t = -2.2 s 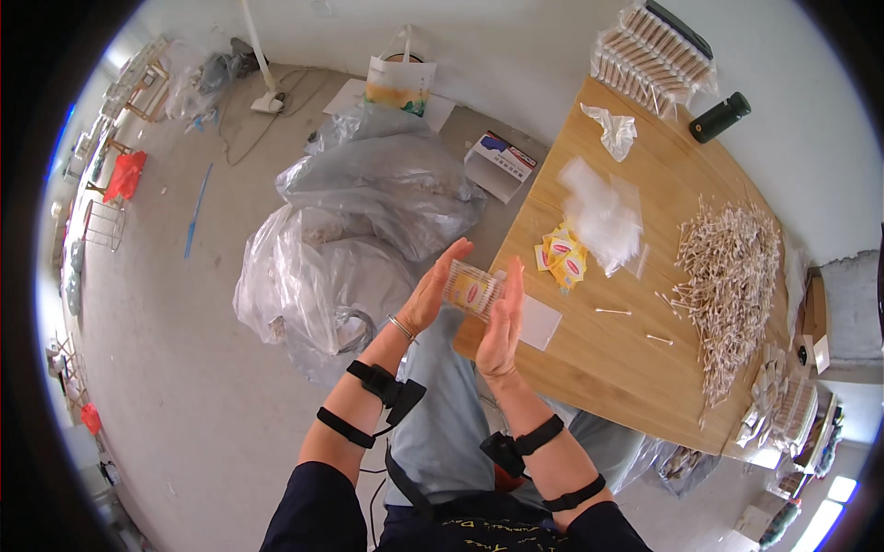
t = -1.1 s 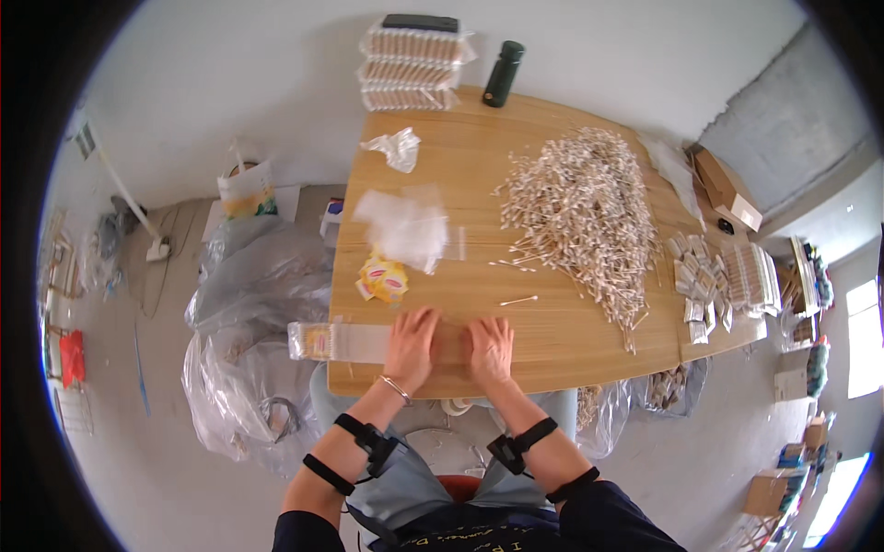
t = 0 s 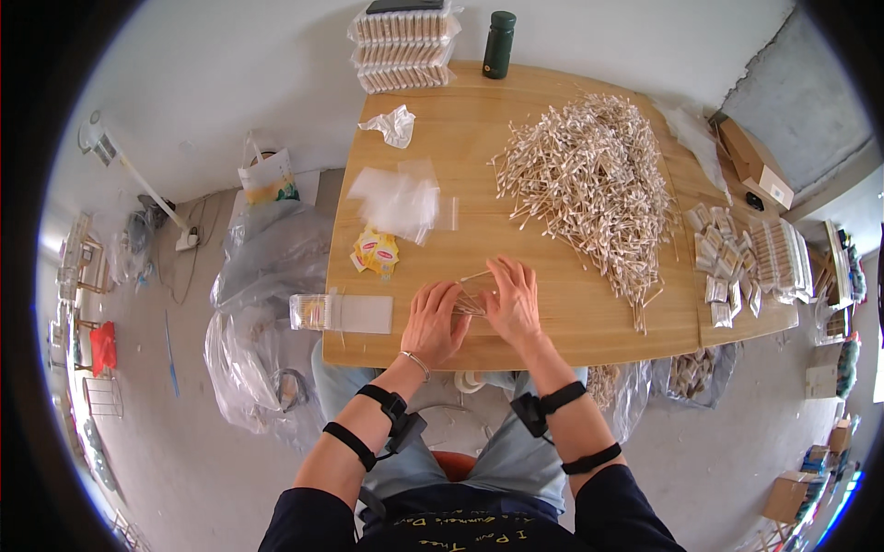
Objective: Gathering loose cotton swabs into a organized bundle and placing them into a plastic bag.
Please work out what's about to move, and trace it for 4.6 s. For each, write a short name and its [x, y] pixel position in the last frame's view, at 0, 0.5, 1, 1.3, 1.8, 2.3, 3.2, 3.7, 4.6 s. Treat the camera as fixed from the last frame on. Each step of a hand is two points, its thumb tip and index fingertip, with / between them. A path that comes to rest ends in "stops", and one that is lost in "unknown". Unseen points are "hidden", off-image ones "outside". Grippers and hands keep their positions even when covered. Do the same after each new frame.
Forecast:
small bundle of cotton swabs: [470, 299] [469, 302] [478, 306] [481, 313] [477, 308] [470, 312] [459, 315] [466, 318] [459, 315]
left hand: [463, 318]/[456, 287] [457, 311]/[459, 298] [459, 312]/[459, 309] [461, 317]/[463, 314] [466, 320]/[463, 292] [462, 322]/[464, 296] [458, 323]/[462, 313] [466, 323]/[469, 315] [426, 280]/[431, 269]
right hand: [489, 291]/[491, 262] [489, 311]/[486, 301] [521, 304]/[519, 297] [513, 292]/[508, 284] [510, 300]/[515, 277] [488, 303]/[497, 278] [506, 285]/[509, 268] [536, 275]/[540, 253] [501, 297]/[495, 282]

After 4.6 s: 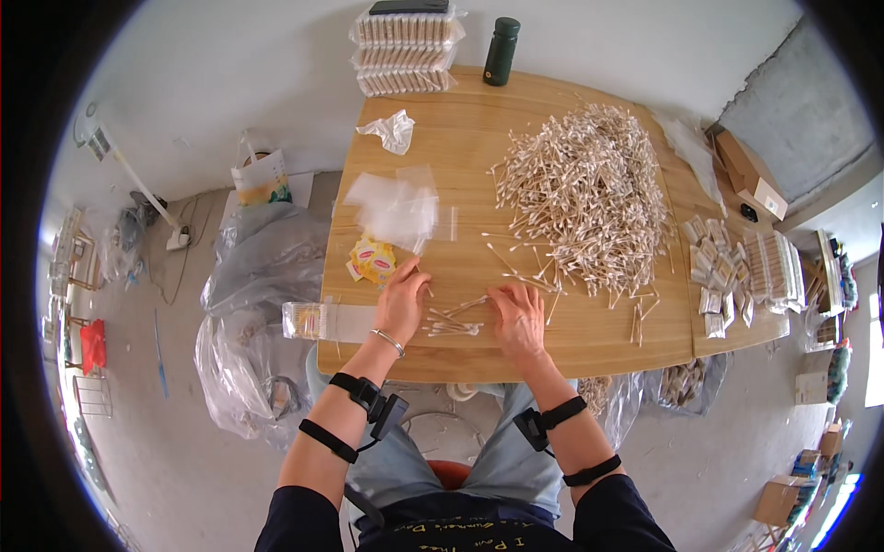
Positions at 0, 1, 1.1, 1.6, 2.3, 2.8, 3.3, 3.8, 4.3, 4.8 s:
left hand: [423, 288]/[429, 277] [462, 290]/[463, 285] [459, 310]/[457, 300] [465, 338]/[452, 297] [469, 338]/[458, 296] [467, 336]/[461, 308] [463, 333]/[457, 304] [454, 346]/[441, 301] [467, 361]/[452, 309] [483, 379]/[464, 315]
right hand: [499, 306]/[494, 292] [522, 279]/[527, 274] [527, 281]/[531, 278] [471, 308]/[467, 296] [483, 311]/[473, 292] [488, 295]/[503, 270] [604, 412]/[621, 400] [508, 332]/[515, 307] [504, 323]/[509, 296] [499, 323]/[506, 293]

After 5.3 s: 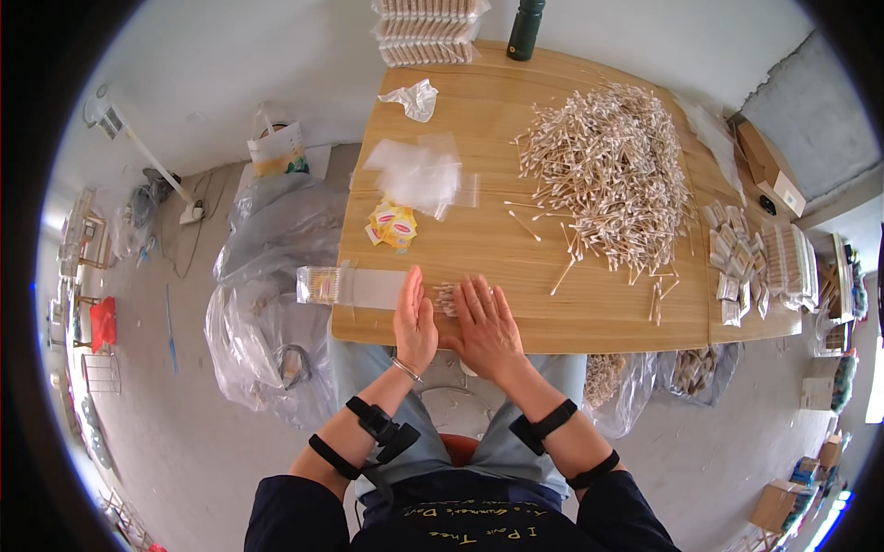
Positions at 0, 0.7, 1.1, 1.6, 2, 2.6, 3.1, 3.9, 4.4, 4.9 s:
small bundle of cotton swabs: [456, 299] [460, 280] [457, 285] [461, 274] [461, 284] [467, 287] stops
left hand: [430, 300]/[416, 268] [425, 278]/[421, 252] [430, 268]/[425, 244] [428, 267]/[423, 243] [428, 259]/[423, 235] [435, 276]/[428, 250] [445, 300]/[439, 269] [451, 298]/[448, 289] [450, 297]/[448, 291] [466, 302]/[462, 269]
right hand: [446, 333]/[459, 287] [450, 315]/[464, 262] [448, 327]/[460, 273] [447, 302]/[466, 246] [457, 288]/[473, 242] [495, 290]/[499, 263] [477, 317]/[478, 298] [469, 310]/[464, 290] [523, 325]/[525, 305] [629, 392]/[630, 396]

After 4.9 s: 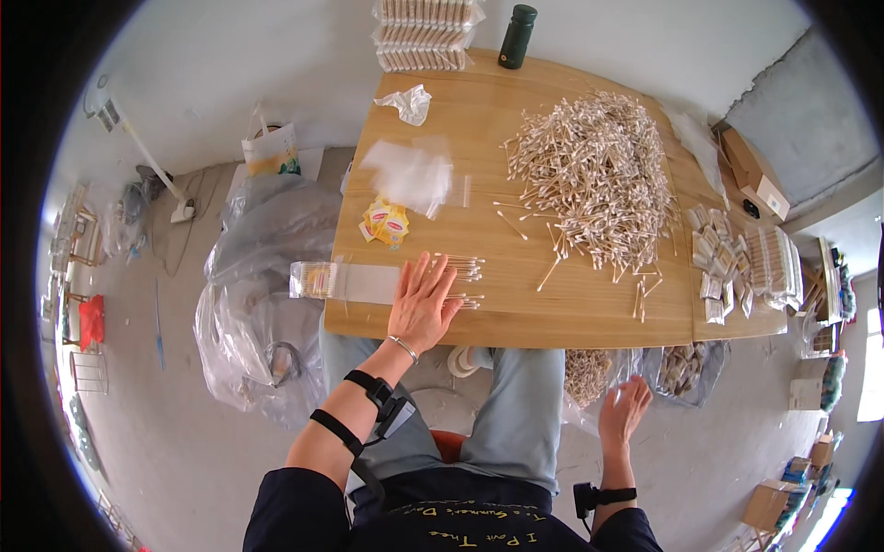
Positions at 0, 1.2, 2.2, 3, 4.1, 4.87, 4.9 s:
left hand: [456, 298]/[453, 266] [457, 299]/[441, 264] [404, 279]/[403, 256] [446, 297]/[442, 275] [422, 289]/[419, 259] stops
right hand: [616, 388]/[617, 393] [488, 296]/[488, 289] [628, 390]/[632, 376] [477, 299]/[465, 276] [509, 267]/[505, 263] [475, 274]/[478, 273] [477, 273]/[479, 272]

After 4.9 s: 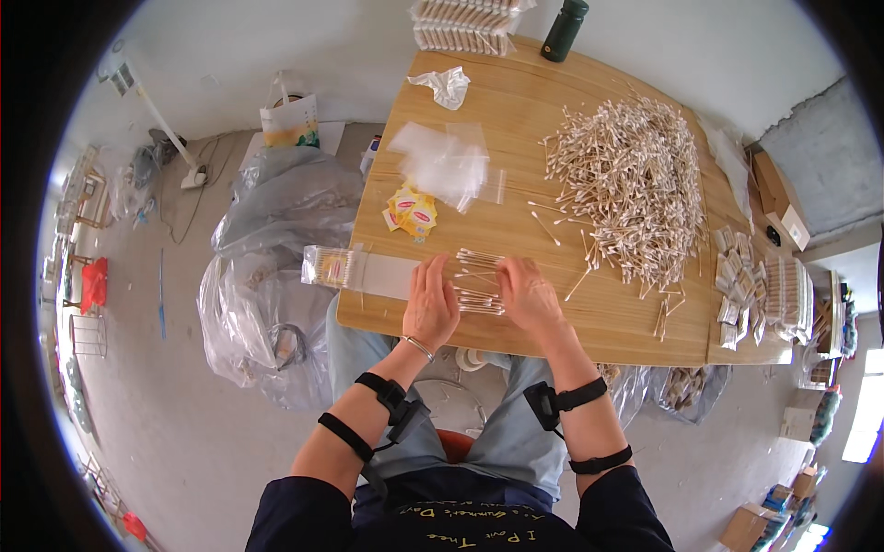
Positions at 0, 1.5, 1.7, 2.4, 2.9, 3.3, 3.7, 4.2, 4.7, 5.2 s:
small bundle of cotton swabs: [477, 283] [482, 285] [484, 285] [483, 283] [484, 290] [474, 290] [480, 291] [473, 288] [468, 291] [460, 289]
left hand: [446, 285]/[444, 254] [469, 293]/[470, 282] [468, 292]/[470, 281] [467, 272]/[469, 247] [482, 313]/[479, 269] [478, 315]/[478, 275] [474, 313]/[474, 275] [436, 270]/[431, 245] [434, 274]/[442, 249] [418, 269]/[435, 244]
right hand: [502, 274]/[504, 273] [503, 283]/[503, 280] [498, 282]/[500, 278] [634, 424]/[641, 422] [513, 278]/[509, 252] [469, 284]/[491, 243] [513, 349]/[558, 309] [604, 326]/[601, 304] [524, 271]/[522, 243] [458, 300]/[482, 254]

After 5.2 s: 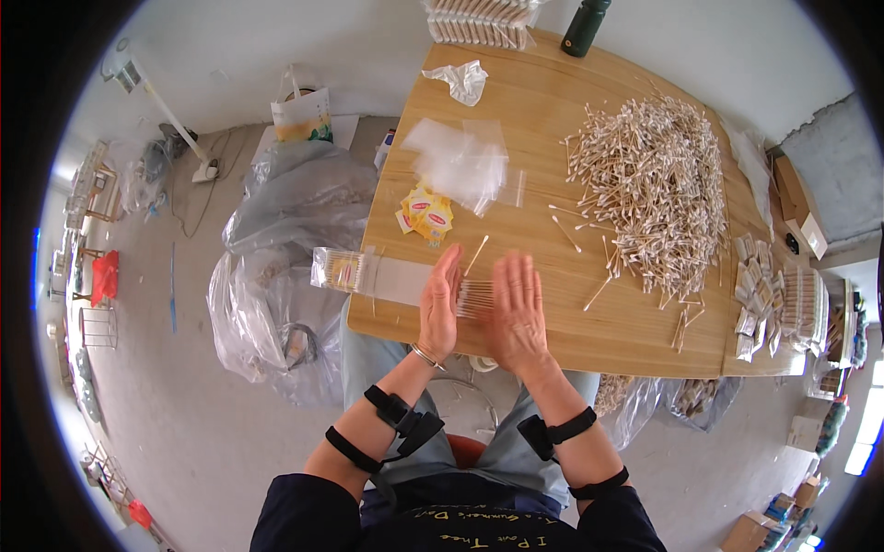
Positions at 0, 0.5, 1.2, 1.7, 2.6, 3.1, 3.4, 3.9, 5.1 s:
left hand: [433, 275]/[452, 248] [451, 278]/[448, 250] [441, 273]/[446, 247] [446, 274]/[454, 247] [439, 275]/[457, 248] [444, 272]/[455, 247] [469, 350]/[469, 314] [480, 353]/[473, 311] [494, 343]/[472, 295]
right hand: [475, 307]/[501, 260] [461, 330]/[474, 276] [478, 303]/[486, 271] [458, 328]/[482, 278] [489, 302]/[518, 262] [450, 347]/[490, 283] [461, 345]/[492, 279] [476, 338]/[491, 278] [474, 333]/[490, 279]

